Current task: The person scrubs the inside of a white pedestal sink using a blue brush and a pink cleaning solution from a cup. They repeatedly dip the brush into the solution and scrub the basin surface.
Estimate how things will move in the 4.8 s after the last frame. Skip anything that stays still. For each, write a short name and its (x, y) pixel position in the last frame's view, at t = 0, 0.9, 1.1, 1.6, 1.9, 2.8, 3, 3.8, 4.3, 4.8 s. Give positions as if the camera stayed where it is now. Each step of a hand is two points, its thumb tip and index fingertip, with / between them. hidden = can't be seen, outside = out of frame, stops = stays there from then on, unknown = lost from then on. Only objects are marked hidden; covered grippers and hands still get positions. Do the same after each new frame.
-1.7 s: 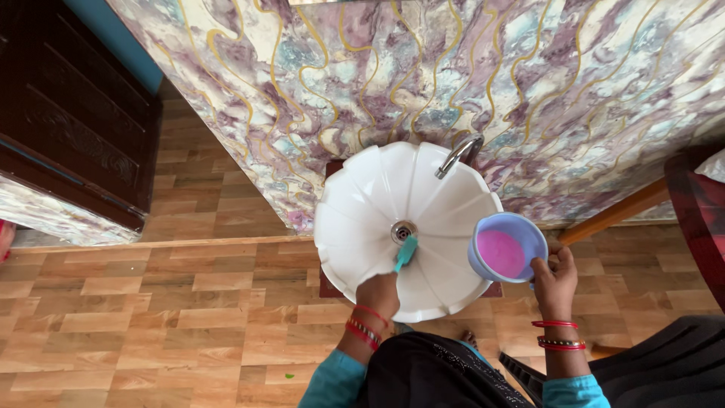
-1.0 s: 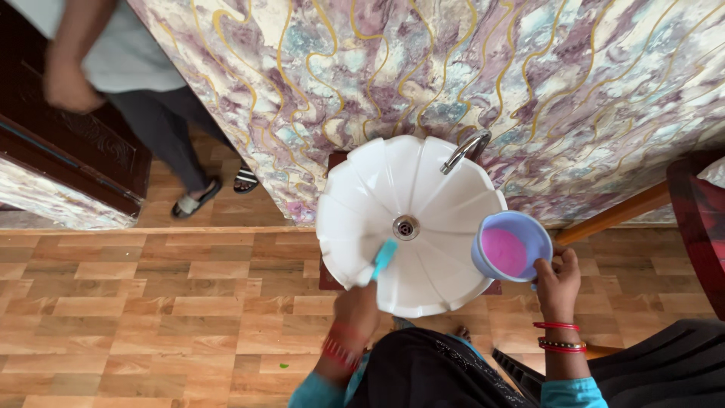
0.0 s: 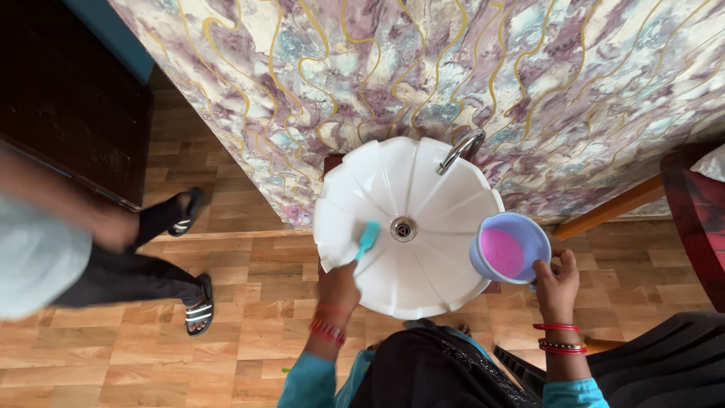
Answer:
turquoise scrub brush: (366, 240) (397, 240) (360, 238) (391, 239) (369, 219) (370, 186) (401, 216) (404, 175) (412, 184) (432, 196)
left hand: (350, 280)/(357, 261) (378, 274)/(386, 260) (348, 277)/(358, 261) (369, 269)/(377, 258) (358, 253)/(365, 242) (353, 226)/(359, 210) (385, 244)/(391, 239) (390, 211)/(393, 199) (393, 226)/(400, 205) (413, 223)/(418, 215)

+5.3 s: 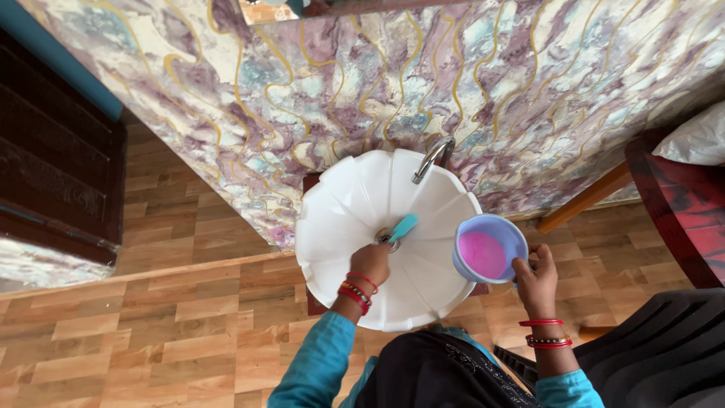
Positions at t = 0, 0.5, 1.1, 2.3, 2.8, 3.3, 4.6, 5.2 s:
turquoise scrub brush: (402, 229) (382, 241) (375, 250) (381, 258) (363, 248) (365, 268) (368, 272) (374, 290)
left hand: (381, 258)/(391, 249) (366, 270)/(373, 262) (360, 284)/(368, 270) (364, 300)/(375, 280) (347, 288)/(358, 273) (344, 305)/(354, 287) (338, 309)/(354, 289) (334, 319)/(352, 305)

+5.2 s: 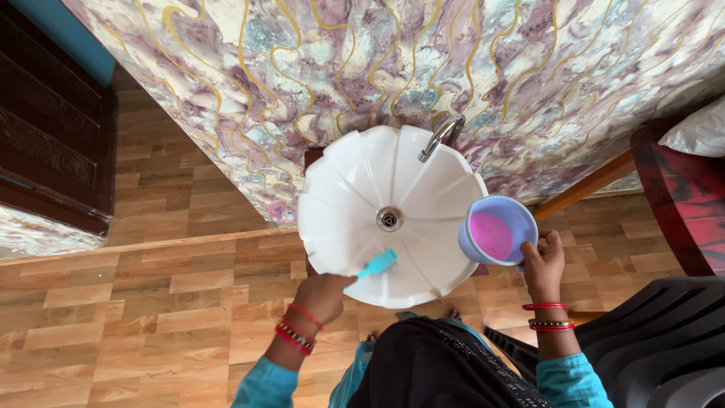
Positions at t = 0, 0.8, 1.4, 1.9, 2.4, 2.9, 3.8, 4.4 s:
turquoise scrub brush: (377, 265) (350, 234) (347, 224) (384, 248) (402, 247) (427, 248) (384, 200) (391, 217)
left hand: (336, 293)/(355, 280) (331, 268)/(334, 256) (326, 263)/(335, 245) (355, 265)/(362, 261) (375, 274)/(386, 266) (391, 277)/(406, 262) (373, 232)/(377, 227) (380, 244)/(383, 242)

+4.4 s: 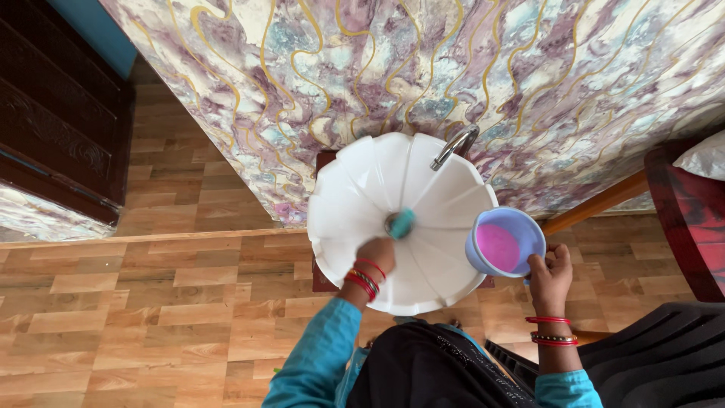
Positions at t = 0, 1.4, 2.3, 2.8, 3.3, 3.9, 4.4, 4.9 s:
turquoise scrub brush: (400, 226) (385, 229) (443, 255) (415, 246) (390, 238) (385, 240) (362, 231) (355, 234)
left hand: (387, 251)/(390, 249) (366, 256)/(377, 249) (404, 284)/(420, 267) (399, 280)/(411, 265) (372, 273)/(380, 263) (362, 277)/(375, 258) (340, 268)/(352, 252) (335, 281)/(342, 261)

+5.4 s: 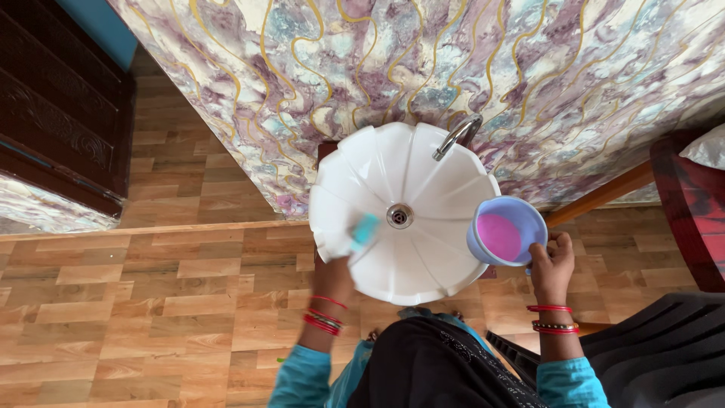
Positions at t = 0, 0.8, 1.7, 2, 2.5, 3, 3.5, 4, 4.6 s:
turquoise scrub brush: (362, 233) (404, 264) (350, 228) (414, 267) (420, 266) (412, 263) (365, 223) (370, 210) (391, 215)
left hand: (350, 271)/(356, 255) (375, 291)/(390, 273) (339, 268)/(338, 248) (374, 302)/(392, 284) (376, 299)/(393, 282) (381, 292)/(392, 273) (347, 261)/(357, 247) (352, 243)/(361, 229) (373, 242)/(379, 238)

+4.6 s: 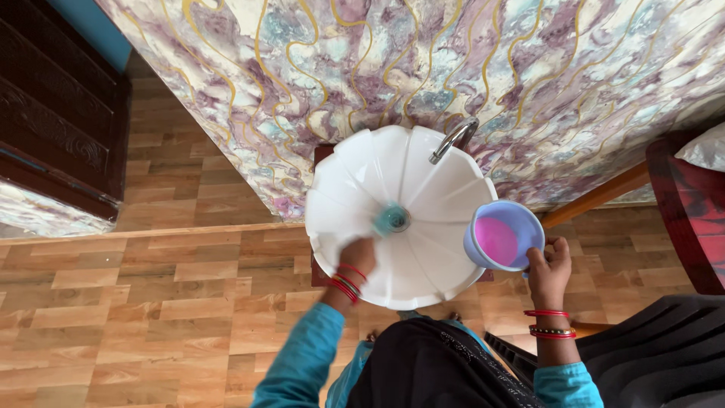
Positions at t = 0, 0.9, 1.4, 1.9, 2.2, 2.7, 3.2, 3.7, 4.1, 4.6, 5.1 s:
turquoise scrub brush: (387, 221) (384, 219) (423, 236) (449, 236) (384, 186) (401, 184) (398, 197) (419, 238) (428, 252) (393, 243) (363, 230)
left hand: (369, 249)/(375, 244) (369, 246)/(373, 244) (394, 263)/(409, 248) (409, 262)/(427, 246) (374, 221)/(379, 210) (384, 217)/(392, 201) (380, 226)/(385, 221) (393, 262)/(401, 255) (390, 283)/(408, 264) (369, 270)/(384, 256) (339, 260)/(349, 248)

